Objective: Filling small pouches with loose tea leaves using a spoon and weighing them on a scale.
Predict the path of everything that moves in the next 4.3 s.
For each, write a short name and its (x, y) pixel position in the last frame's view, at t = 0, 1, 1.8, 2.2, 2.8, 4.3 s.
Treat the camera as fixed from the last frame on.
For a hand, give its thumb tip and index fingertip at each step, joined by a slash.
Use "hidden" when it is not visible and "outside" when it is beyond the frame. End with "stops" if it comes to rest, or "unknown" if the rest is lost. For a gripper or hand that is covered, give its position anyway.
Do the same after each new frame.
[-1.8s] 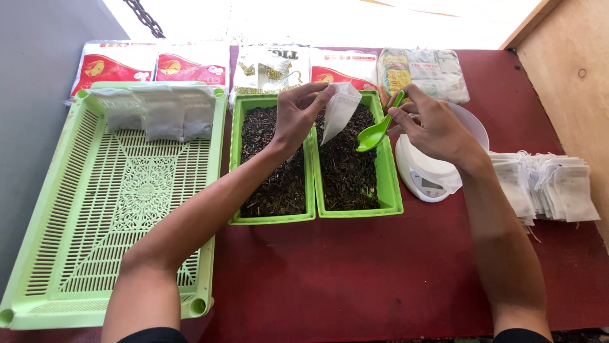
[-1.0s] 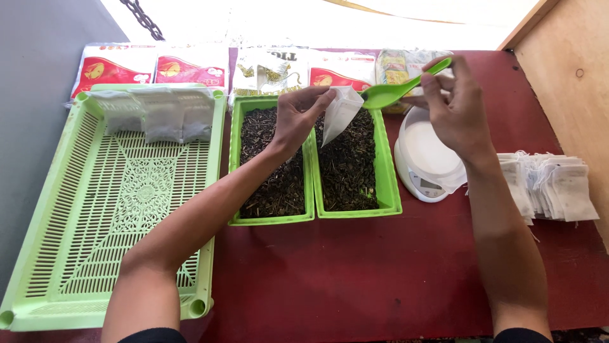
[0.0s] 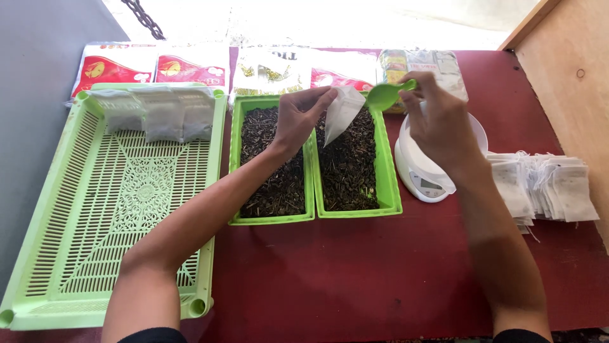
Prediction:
green plastic spoon: (391, 92) (393, 112) stops
small white drawstring tea pouch: (343, 111) (333, 116) (341, 87) (338, 95) (341, 118) (361, 89)
left hand: (333, 93)/(335, 84) (330, 93)/(339, 94) (348, 112)/(350, 106) (349, 117)/(350, 109) (343, 120)/(346, 105) (354, 114)/(352, 110)
right hand: (401, 94)/(403, 83) (349, 129)/(347, 115) (360, 110)/(359, 103) (360, 113)/(356, 106) (362, 120)/(358, 110) (358, 114)/(359, 93)

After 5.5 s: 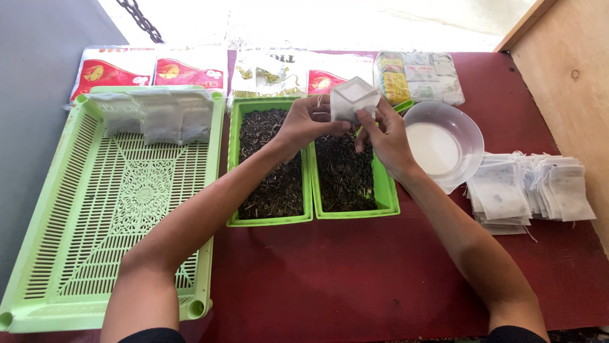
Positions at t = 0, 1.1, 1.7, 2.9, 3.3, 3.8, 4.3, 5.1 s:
small white drawstring tea pouch: (353, 102) (349, 114) (349, 99) (351, 96) (351, 94) (350, 103) (352, 112) (357, 122)
left hand: (351, 126)/(347, 105) (344, 115)/(342, 109) (346, 112)/(345, 108) (340, 104)/(341, 103) (347, 114)/(348, 102) (345, 115)/(347, 104) (349, 124)/(349, 119) (355, 136)/(354, 128)
right hand: (361, 109)/(355, 103) (358, 122)/(358, 106) (358, 110)/(353, 106) (355, 111)/(359, 112) (361, 111)/(362, 117) (357, 112)/(352, 101) (356, 115)/(360, 107) (369, 104)/(370, 101)

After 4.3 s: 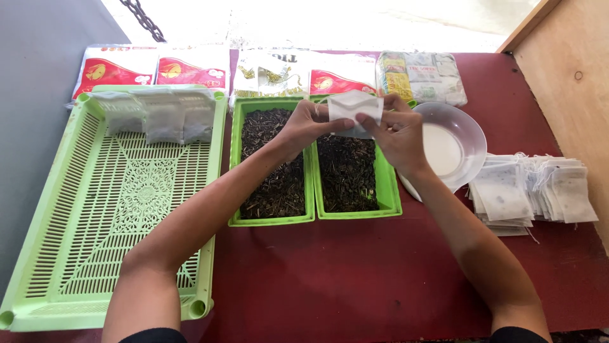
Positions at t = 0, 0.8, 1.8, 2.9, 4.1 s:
left hand: (352, 125)/(352, 119) (358, 137)/(356, 128) (351, 119)/(350, 114) (339, 103)/(342, 99) (348, 118)/(346, 116)
right hand: (359, 116)/(363, 107) (372, 104)/(372, 101) (357, 117)/(361, 105) (367, 119)/(367, 114) (368, 110)/(367, 112)

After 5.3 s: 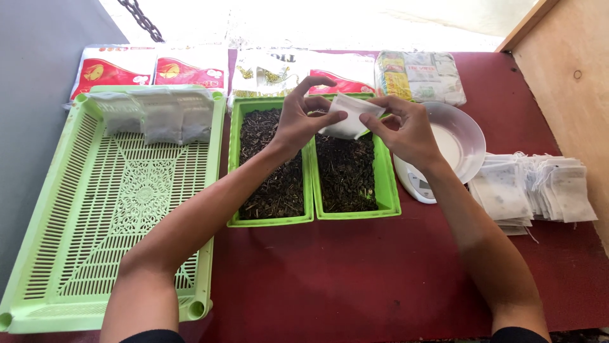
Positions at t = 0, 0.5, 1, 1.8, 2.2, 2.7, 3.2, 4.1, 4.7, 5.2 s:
green plastic spoon: (380, 118) (380, 118) (380, 118) (380, 118) (380, 118) (380, 118) (376, 119) (361, 111) (367, 102) (372, 101)
small white drawstring tea pouch: (351, 116) (353, 118) (350, 122) (347, 126) (349, 115) (343, 105) (341, 106) (339, 110) stops
left hand: (348, 120)/(335, 82) (354, 123)/(350, 100) (353, 119)/(351, 105) (350, 118)/(348, 111) (335, 101)/(338, 95) (335, 97)/(337, 88) (332, 97)/(335, 89) (337, 99)/(337, 89) (331, 99)/(331, 89) (330, 99)/(331, 93)
right hand: (362, 119)/(365, 111) (362, 115)/(367, 110) (357, 122)/(358, 119) (353, 124)/(355, 115) (369, 111)/(374, 104) (372, 108)/(383, 91) (382, 118)/(393, 102) (358, 97)/(362, 104) (362, 92)/(367, 98) (376, 82)/(381, 94)

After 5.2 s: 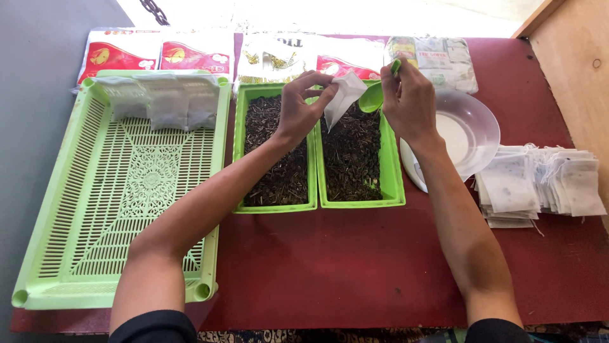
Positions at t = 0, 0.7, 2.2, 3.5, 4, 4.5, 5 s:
green plastic spoon: (380, 90) (377, 98) (385, 95) (415, 65) (371, 111) (365, 115) (365, 112)
small white drawstring tea pouch: (343, 98) (343, 98) (343, 95) (349, 94) (335, 81) stops
left hand: (337, 86)/(338, 81) (339, 86)/(339, 81) (335, 81)/(340, 75) (336, 83)/(338, 81) (325, 74)/(322, 62) stops
right hand: (385, 69)/(390, 82) (382, 76)/(389, 88) (395, 70)/(390, 86) (424, 53)/(425, 64) (373, 91)/(379, 106) (367, 91)/(370, 106) (358, 109)/(369, 101)

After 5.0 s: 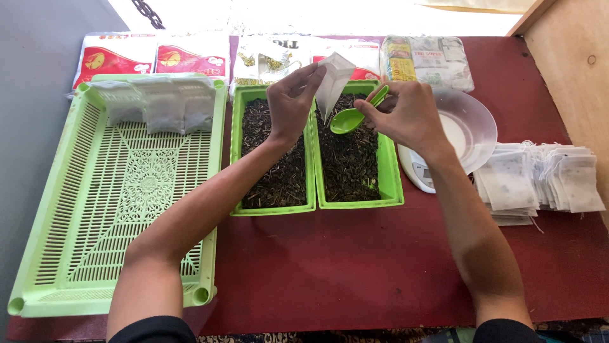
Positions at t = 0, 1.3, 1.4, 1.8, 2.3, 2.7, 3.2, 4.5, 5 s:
green plastic spoon: (361, 111) (361, 110) (368, 108) (389, 94) (395, 67) (390, 64) (350, 89) (372, 91) (373, 94)
small white drawstring tea pouch: (332, 83) (332, 83) (333, 83) (341, 92) (341, 101) (340, 97) (311, 72) (323, 73) (333, 78)
left hand: (323, 75)/(320, 63) (323, 75)/(320, 63) (323, 74)/(321, 64) (331, 84)/(334, 74) (334, 88)/(335, 78) (330, 82)/(333, 74) (296, 61)/(300, 57) (308, 64)/(310, 59) (321, 74)/(319, 63)
right hand: (353, 109)/(364, 100) (363, 108)/(366, 105) (369, 103)/(373, 104) (395, 84)/(396, 82) (400, 64)/(407, 59) (395, 64)/(399, 59) (350, 97)/(351, 83) (377, 91)/(378, 81) (377, 89)/(378, 82)

